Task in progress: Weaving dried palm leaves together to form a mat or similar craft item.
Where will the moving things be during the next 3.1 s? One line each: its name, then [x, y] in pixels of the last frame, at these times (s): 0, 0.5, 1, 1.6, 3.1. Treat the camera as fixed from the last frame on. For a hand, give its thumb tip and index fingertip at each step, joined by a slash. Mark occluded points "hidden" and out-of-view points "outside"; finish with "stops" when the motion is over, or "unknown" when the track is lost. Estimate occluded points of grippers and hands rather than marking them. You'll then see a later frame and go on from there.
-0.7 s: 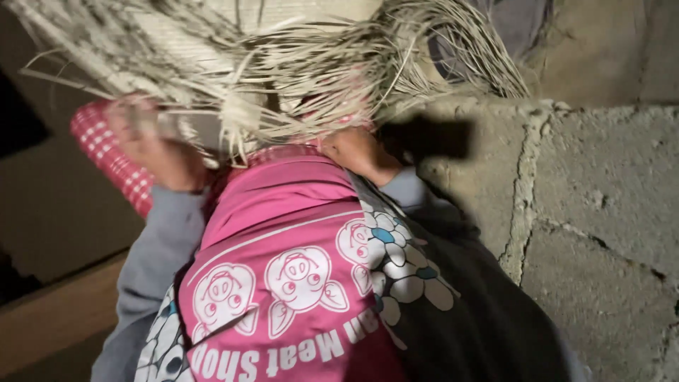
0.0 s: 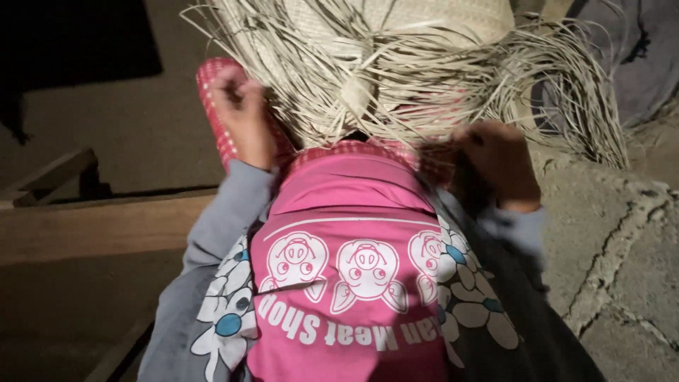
single dried palm leaf strip: hidden hidden [334, 53] [338, 56] [456, 11]
left hand: [253, 80]/[236, 73] [284, 93]/[296, 89] [349, 90]/[341, 84] [346, 99]/[338, 104] [343, 98]/[332, 110]
right hand: [458, 137]/[465, 144] [304, 37]/[319, 44] [323, 29]/[322, 31] [328, 30]/[329, 25] outside

